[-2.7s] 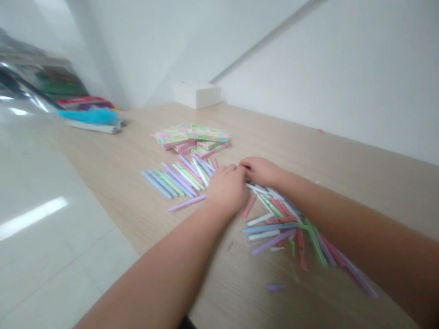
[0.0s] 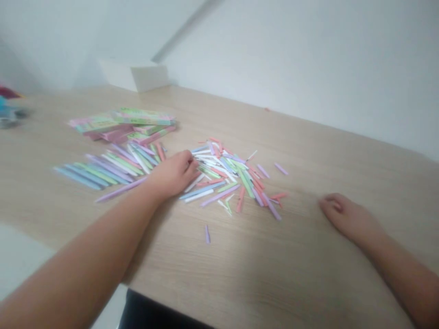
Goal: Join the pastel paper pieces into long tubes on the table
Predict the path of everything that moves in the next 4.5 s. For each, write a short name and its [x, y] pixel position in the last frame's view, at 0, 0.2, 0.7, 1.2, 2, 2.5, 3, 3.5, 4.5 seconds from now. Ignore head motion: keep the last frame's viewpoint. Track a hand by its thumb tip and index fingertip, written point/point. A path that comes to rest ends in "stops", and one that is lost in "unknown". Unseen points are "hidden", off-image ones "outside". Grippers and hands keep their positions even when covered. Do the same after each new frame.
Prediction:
left hand: [197, 163]/[192, 165] [202, 162]/[197, 167] [289, 183]/[287, 188] [283, 192]/[285, 188] [282, 191]/[280, 184] [283, 195]/[280, 189] [282, 196]/[280, 191] [252, 167]/[253, 156] [241, 178]/[247, 168]
right hand: [322, 201]/[325, 206] [318, 197]/[320, 199] [314, 190]/[314, 186] [311, 181]/[310, 185] [351, 204]/[344, 200] [380, 228]/[371, 221] outside/[362, 297] [265, 248]/[247, 235] unknown

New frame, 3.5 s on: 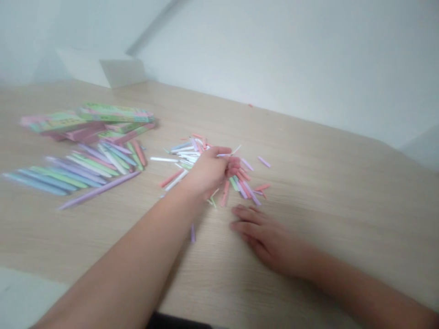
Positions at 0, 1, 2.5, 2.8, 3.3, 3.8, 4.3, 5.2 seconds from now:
thin white pen refill: [225, 155] hidden [239, 194] stops
left hand: [233, 160]/[233, 150] [223, 172]/[229, 162] [238, 199]/[238, 195] [239, 199]/[240, 192] [238, 200]/[242, 194] [237, 199]/[242, 194] [236, 200]/[241, 195] [245, 205]/[250, 197]

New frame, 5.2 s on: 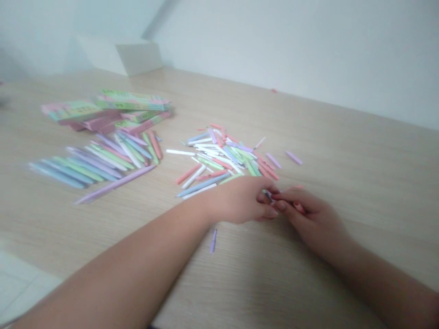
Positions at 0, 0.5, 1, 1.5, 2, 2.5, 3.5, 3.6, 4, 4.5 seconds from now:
coral pink pen tube: hidden hidden [245, 188] [245, 188] [261, 201] [285, 219] [290, 197] [291, 197] [292, 188] [282, 187]
coral pink pen tube: [298, 207] [290, 214] [282, 221] [272, 228] stops
left hand: [277, 213]/[282, 203] [273, 178]/[281, 172] [212, 108]/[205, 113] [223, 124]/[220, 124] [230, 129]/[226, 131] [265, 158]/[264, 159] [274, 200]/[269, 196] [276, 201]/[270, 194] [294, 194]/[297, 174] [278, 167]/[270, 156]
right hand: [276, 202]/[267, 200] [270, 219]/[267, 221] [266, 220]/[259, 208] [273, 174]/[270, 172] [245, 189]/[240, 190] [284, 217]/[280, 216] [298, 194]/[299, 195] [294, 197]/[296, 196] [297, 194]/[298, 192] [313, 192]/[297, 195]

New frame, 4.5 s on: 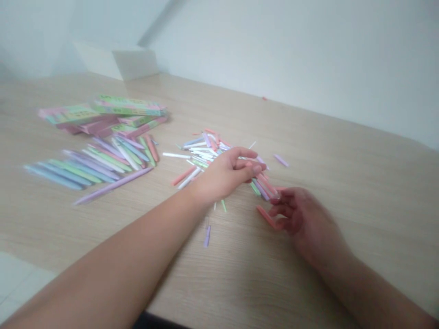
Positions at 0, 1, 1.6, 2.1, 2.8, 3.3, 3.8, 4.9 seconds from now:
coral pink pen tube: [268, 186] [260, 178] [260, 176] [256, 173] [268, 180] [268, 180] [278, 182] [230, 89]
left hand: [264, 168]/[258, 159] [251, 163]/[253, 155] [249, 161]/[252, 157] [233, 141]/[238, 138] [228, 135]/[231, 132] [232, 140]/[235, 137] [233, 146]/[235, 143] [238, 160]/[241, 163]
right hand: [293, 189]/[281, 193] [269, 201]/[264, 195] [270, 202]/[265, 196] [273, 187]/[269, 180] [247, 152]/[247, 157] [255, 155]/[250, 148] [285, 219]/[288, 187] [228, 107]/[231, 112]

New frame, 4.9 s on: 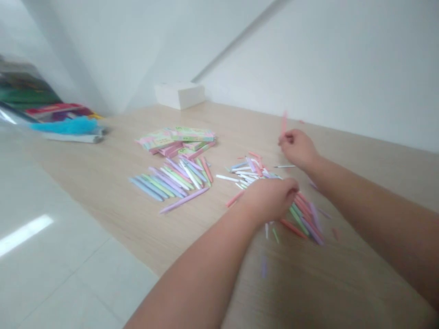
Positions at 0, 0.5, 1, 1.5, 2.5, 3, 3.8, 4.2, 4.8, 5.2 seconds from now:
coral pink pen tube: [284, 126] [193, 169] [194, 175] stops
heap of loose pastel pen parts: [266, 186] [266, 186] [262, 188] [259, 189] [275, 196] [284, 195] stops
right hand: [278, 139]/[278, 142] [204, 161]/[193, 165] unknown

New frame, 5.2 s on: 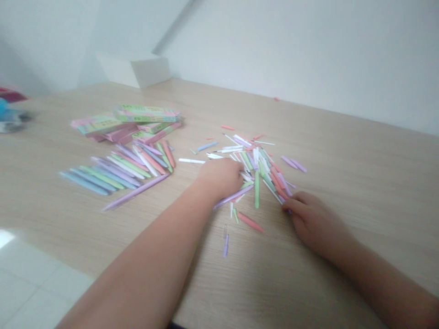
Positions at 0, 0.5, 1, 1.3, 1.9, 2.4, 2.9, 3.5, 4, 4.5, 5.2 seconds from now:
left hand: [238, 174]/[237, 176] [238, 171]/[240, 171] [237, 176]/[240, 171] [240, 174]/[241, 172] [240, 173]/[240, 171] [239, 173]/[238, 171] [225, 140]/[237, 149] [237, 174]/[242, 169] [241, 174]/[242, 172] stops
right hand: [292, 212]/[282, 213] [288, 211]/[276, 208] [287, 209]/[273, 205] [287, 209]/[273, 204] [286, 209]/[273, 205] [287, 209]/[273, 205] [286, 210]/[273, 205] [287, 209]/[273, 205] [287, 209]/[273, 205] [290, 214]/[274, 209] [214, 317]/[211, 310]

